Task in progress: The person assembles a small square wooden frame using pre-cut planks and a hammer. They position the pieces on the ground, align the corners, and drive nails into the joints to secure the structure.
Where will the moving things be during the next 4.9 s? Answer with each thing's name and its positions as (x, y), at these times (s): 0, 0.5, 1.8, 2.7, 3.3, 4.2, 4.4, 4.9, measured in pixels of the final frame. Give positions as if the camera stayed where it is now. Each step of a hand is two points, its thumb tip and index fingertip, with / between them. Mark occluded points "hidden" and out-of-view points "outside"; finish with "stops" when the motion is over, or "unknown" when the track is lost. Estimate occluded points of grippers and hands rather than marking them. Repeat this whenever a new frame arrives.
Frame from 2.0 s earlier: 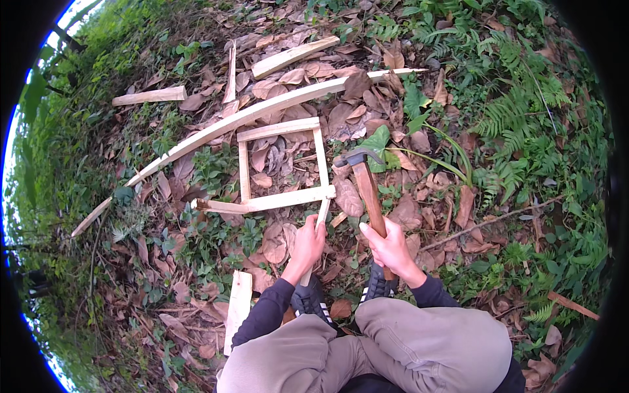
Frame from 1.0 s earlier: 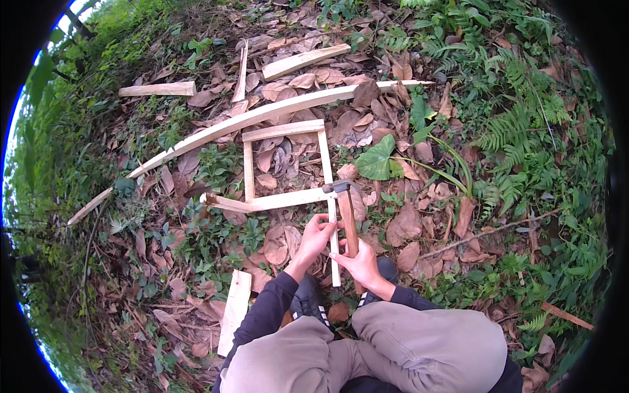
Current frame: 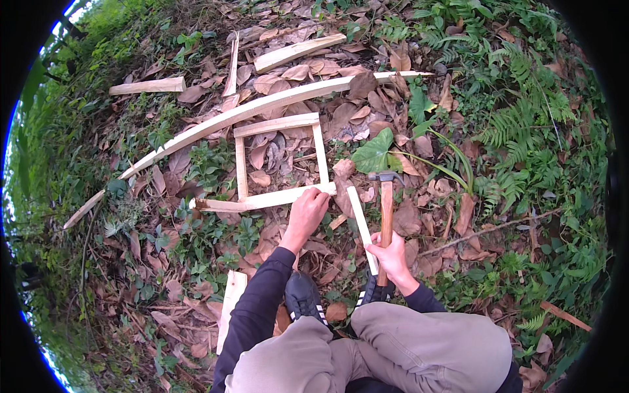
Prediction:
square wooden frame: (281, 162) (281, 162) (278, 152) (280, 207) (294, 229) (292, 209) stops
claw hammer with wooden handle: (386, 214) (398, 196) hidden (404, 196) stops
short thin wooden stick: (363, 230) (374, 207) stops
left hand: (329, 201)/(326, 197) (301, 248)/(304, 240) (298, 196)/(293, 178) (286, 172)/(279, 168) (348, 209)/(318, 192) (221, 208)/(204, 200) (213, 204)/(209, 204) (215, 206)/(204, 191)
right hand: (367, 245)/(376, 239) (382, 226)/(394, 223) (345, 139)/(349, 130) (324, 181)/(328, 177) (351, 222)/(355, 221) (347, 206)/(347, 205) stops

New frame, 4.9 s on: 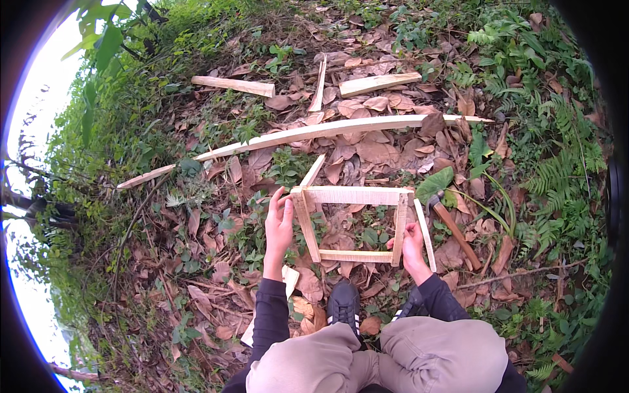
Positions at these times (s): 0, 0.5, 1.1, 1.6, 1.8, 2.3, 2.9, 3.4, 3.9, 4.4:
square wooden frame: (352, 224) (348, 227) (347, 228) (323, 233) (320, 233) (340, 236) (323, 210) (317, 211) (319, 202) (324, 201)
small metal nail: hidden hidden hidden hidden hidden hidden (387, 205) (381, 197) (407, 202) (405, 227)
left hand: (290, 204)/(281, 189) (307, 197)/(292, 173) (307, 187)/(290, 168) (347, 175)/(344, 146) (360, 157)/(357, 141) (364, 162)/(362, 156) (359, 135)/(348, 121) (392, 269)/(375, 211) (395, 257)/(387, 195) (392, 263)/(392, 201)
right hand: (402, 228)/(404, 228) (397, 231)/(399, 228) (400, 226)/(402, 226) (415, 225)/(420, 224) (399, 228)/(404, 225) (401, 236)/(408, 232) (395, 211)/(402, 208) (391, 199)/(397, 196) (418, 213)/(417, 203) (410, 226)/(411, 215)

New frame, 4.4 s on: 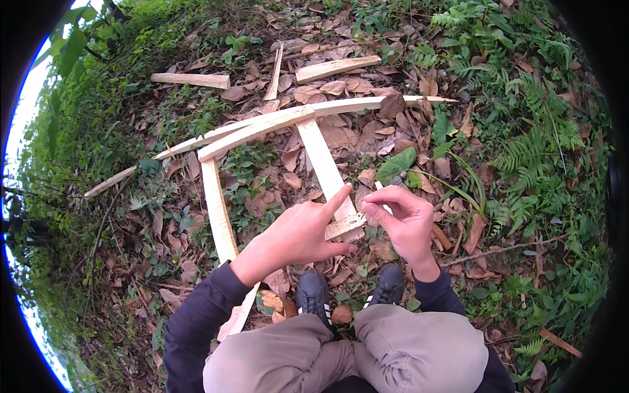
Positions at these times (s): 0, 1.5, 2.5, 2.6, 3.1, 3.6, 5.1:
square wooden frame: (275, 189) (271, 182) (272, 181) (271, 181) (272, 182) (267, 177) (322, 170)
small metal nail: (362, 210) (349, 211) (348, 193) (348, 192) (338, 187) (343, 189) hidden
left hand: (352, 250)/(347, 184) (338, 235)/(339, 168) (353, 231)/(339, 167) (352, 232)/(338, 168) (344, 225)/(327, 193) (347, 220)/(324, 191) (358, 244)/(363, 211)
right hand: (367, 209)/(368, 197) (357, 217)/(363, 208) (361, 194)/(360, 184) (361, 194)/(359, 184) (351, 194)/(348, 180) (361, 186)/(356, 174) (346, 203)/(351, 220)

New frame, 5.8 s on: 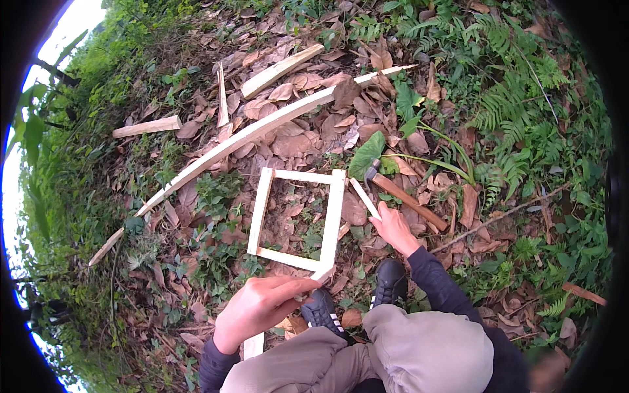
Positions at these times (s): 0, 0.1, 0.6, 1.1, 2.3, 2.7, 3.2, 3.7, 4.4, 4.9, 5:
short thin wooden stick: (371, 206) (371, 205) (370, 220) (283, 185) (310, 164) (318, 164) (324, 170) (322, 167) (304, 162) (327, 189) (320, 168)
small metal nail: hidden hidden hidden hidden (349, 199) (351, 194) (347, 188) (344, 183) (341, 201) (333, 201) (350, 191)
left hand: (304, 301)/(315, 283) (315, 308)/(326, 284) (355, 225)/(366, 200) (288, 193)/(295, 188) (326, 166)/(324, 178) (334, 168)/(333, 179) (339, 171)/(337, 184) (336, 168)/(335, 183) (308, 172)/(318, 183) (327, 201)/(323, 198) (324, 181)/(320, 179)
right hand: (371, 220)/(383, 210) (374, 220)/(385, 212) (367, 212)/(364, 216) (361, 195)/(361, 194) (355, 201)/(357, 198) (359, 195)/(359, 190) (354, 188)/(356, 184) (351, 183)/(353, 179) (348, 202)/(350, 199) (343, 202)/(345, 198) (360, 194)/(362, 192)

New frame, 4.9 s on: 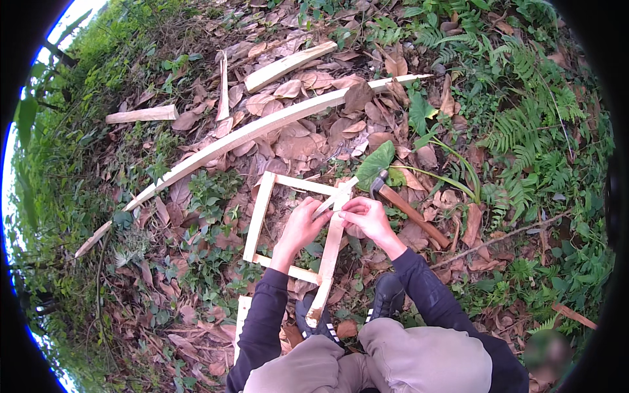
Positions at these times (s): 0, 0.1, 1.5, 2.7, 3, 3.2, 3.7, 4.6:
claw hammer with wooden handle: (410, 211) (410, 211) (418, 219) (451, 231) (450, 246) (452, 245) (454, 245) (454, 262)
short thin wooden stick: (331, 200) (326, 178) (386, 228) (388, 211) (388, 214) (388, 211) stops
small metal nail: (335, 212) (354, 203) hidden hidden hidden hidden hidden hidden
left hand: (329, 212)/(325, 208) (327, 190)/(323, 188) (394, 230)/(381, 221) (399, 211)/(380, 209) (400, 212)/(381, 210) (401, 211)/(382, 209) (400, 211)/(388, 209) (396, 206)/(383, 206)
right hand: (346, 213)/(347, 210) (364, 207)/(366, 204) (418, 234)/(426, 233) (440, 247)/(436, 255) (440, 258)/(434, 271) (442, 258)/(434, 271) (444, 256)/(436, 269) (445, 272)/(433, 282)

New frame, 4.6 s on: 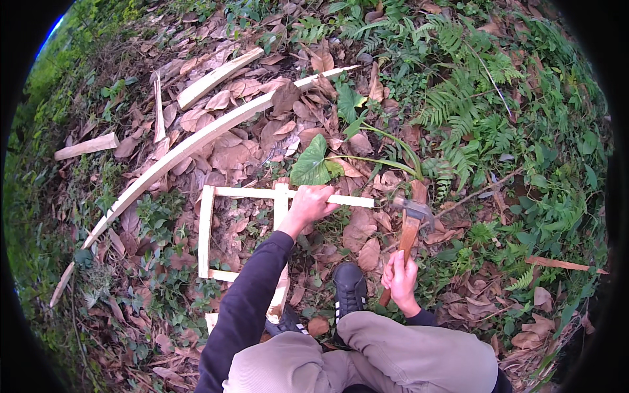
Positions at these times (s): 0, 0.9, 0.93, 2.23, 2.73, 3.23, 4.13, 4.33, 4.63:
claw hammer with wooden handle: (408, 240) (407, 238) (411, 239) (404, 230) (418, 213) (395, 221) (424, 214) (403, 200) (399, 201)
short thin wooden stick: (333, 198) (329, 196) (329, 196) (325, 190) (319, 188) (321, 185) (312, 180) (309, 180) (305, 180)
left hand: (338, 196)/(325, 198) (336, 194)/(321, 197) (336, 195)/(322, 196) (331, 189)/(316, 194) (326, 183)/(311, 190) (323, 182)/(309, 188) (319, 176)/(304, 184) (317, 176)/(303, 184) (314, 175)/(300, 183)
right hand: (400, 251)/(391, 263) (394, 246)/(386, 262) (394, 247)/(386, 262) (389, 240)/(380, 256) (411, 225)/(396, 240) (391, 228)/(381, 245) (404, 217)/(388, 233) (398, 211)/(387, 228) (396, 211)/(386, 230)

